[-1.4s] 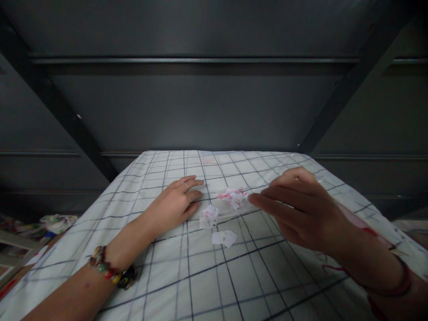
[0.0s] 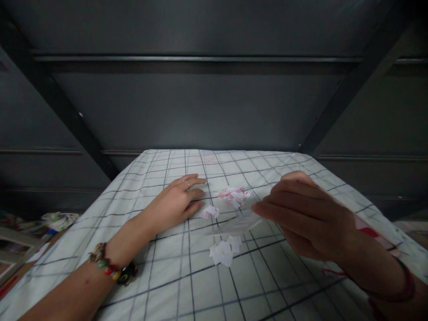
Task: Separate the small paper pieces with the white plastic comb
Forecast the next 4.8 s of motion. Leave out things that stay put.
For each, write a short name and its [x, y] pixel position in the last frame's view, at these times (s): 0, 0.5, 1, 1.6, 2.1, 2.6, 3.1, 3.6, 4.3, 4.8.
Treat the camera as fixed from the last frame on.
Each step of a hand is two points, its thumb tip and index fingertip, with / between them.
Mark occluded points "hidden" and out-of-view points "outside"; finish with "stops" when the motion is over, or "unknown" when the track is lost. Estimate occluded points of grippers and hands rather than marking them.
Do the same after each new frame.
white plastic comb: [242, 223] [242, 204] [247, 207] [251, 204] [249, 202] [251, 201] [246, 209] [249, 206] [241, 204] [251, 201]
right hand: [270, 209]/[250, 215] [272, 199]/[252, 203] [274, 201]/[255, 203] [279, 200]/[261, 202] [282, 196]/[260, 200] [279, 196]/[260, 199] [276, 201]/[255, 206] [275, 203]/[257, 206] [270, 198]/[250, 203] [282, 194]/[259, 197]

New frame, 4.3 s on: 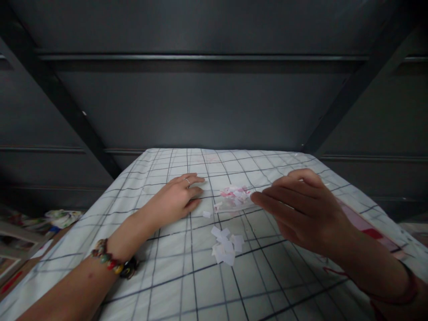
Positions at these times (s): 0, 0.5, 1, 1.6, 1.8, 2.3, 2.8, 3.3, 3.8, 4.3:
white plastic comb: [243, 203] [254, 201] [253, 207] [242, 214] [240, 208] [246, 217] [241, 216] [253, 226] [256, 257] outside
bunch of white paper pieces: [227, 247] [227, 247] [227, 247] [227, 247] [227, 247] [227, 247] [225, 246] [226, 257] [229, 276] outside
left hand: [199, 199]/[202, 197] [199, 200]/[202, 199] [199, 199]/[202, 198] [199, 200]/[201, 198] [199, 199]/[201, 198] [199, 199]/[201, 198] [200, 200]/[202, 198] [198, 200]/[201, 198] [202, 248]/[221, 200] [204, 264]/[233, 208]
right hand: [274, 198]/[253, 202] [285, 194]/[262, 197] [283, 203]/[262, 202] [267, 209]/[248, 211] [270, 206]/[252, 210] [270, 210]/[252, 215] [274, 210]/[256, 217] [281, 214]/[262, 217] [302, 245]/[276, 255] outside/[301, 314]

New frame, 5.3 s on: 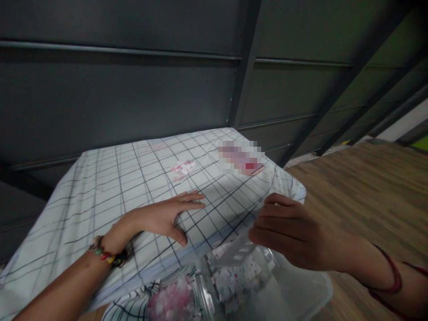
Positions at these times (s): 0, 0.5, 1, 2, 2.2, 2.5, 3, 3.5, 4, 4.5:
white plastic comb: [237, 251] [187, 173] [141, 168] [182, 150] [173, 158] [163, 167] [179, 168] [193, 168] [181, 176] [171, 187]
left hand: [183, 248]/[206, 209] [152, 200]/[153, 170] [136, 216]/[133, 179] [156, 193]/[149, 171] [159, 195]/[152, 174] stops
right hand: [259, 236]/[252, 243] [202, 163]/[192, 169] [146, 156]/[147, 162] [193, 140]/[178, 140] [187, 151]/[174, 151] [172, 160]/[167, 164] [192, 162]/[179, 164] [209, 160]/[196, 161] [196, 167]/[180, 167] [192, 175]/[174, 179]

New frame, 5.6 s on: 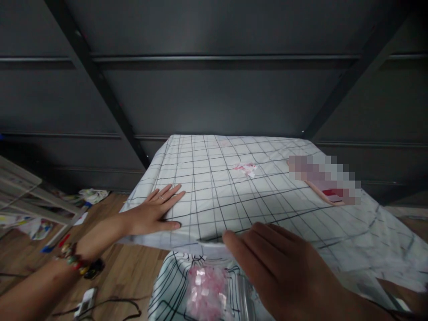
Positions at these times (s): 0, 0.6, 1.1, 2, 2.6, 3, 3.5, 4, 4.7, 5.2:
white plastic comb: [219, 248] [283, 166] [281, 163] [276, 159] [272, 163] [271, 167] [283, 184] [311, 225] [292, 159] [268, 159]
left hand: [180, 226]/[183, 194] [211, 204]/[206, 180] [240, 179]/[231, 158] unknown
right hand: [248, 250]/[226, 243] [305, 156]/[286, 152] [300, 152]/[279, 156] [301, 154]/[281, 154] [293, 157]/[278, 159] [294, 160]/[277, 163] [312, 173]/[288, 176] [350, 218]/[318, 224] [312, 152]/[293, 150] [286, 149]/[269, 153]

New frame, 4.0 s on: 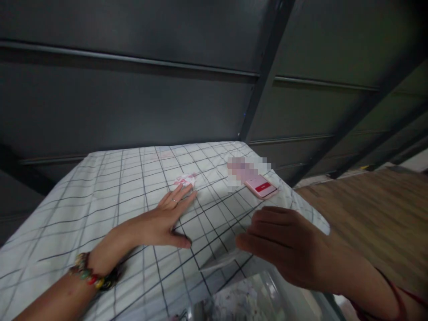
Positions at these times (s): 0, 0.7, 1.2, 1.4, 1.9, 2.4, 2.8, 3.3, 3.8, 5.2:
white plastic comb: [231, 257] [221, 170] [202, 173] [205, 175] [206, 177] [212, 177] [211, 178] [212, 177] [210, 178] [217, 186]
pile of pink and white paper pieces: [185, 181] [185, 181] [188, 194] [188, 196] [187, 195] [188, 193] [187, 191] stops
left hand: [188, 243]/[198, 190] [185, 203]/[173, 175] [185, 203]/[168, 181] stops
right hand: [259, 241]/[241, 248] [235, 162]/[221, 161] [216, 161]/[202, 166] [220, 164]/[208, 171] [220, 166]/[207, 170] [226, 165]/[214, 171] [225, 167]/[214, 173] [226, 167]/[214, 174] [225, 169]/[211, 174] [228, 172]/[222, 181]

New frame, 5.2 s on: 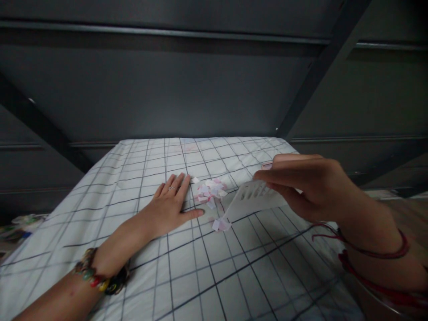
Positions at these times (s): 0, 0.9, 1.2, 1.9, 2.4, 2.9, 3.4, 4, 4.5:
white plastic comb: [255, 198] [254, 197] [253, 196] [251, 219] [256, 200] [245, 203] [262, 193] [257, 187] [250, 194]

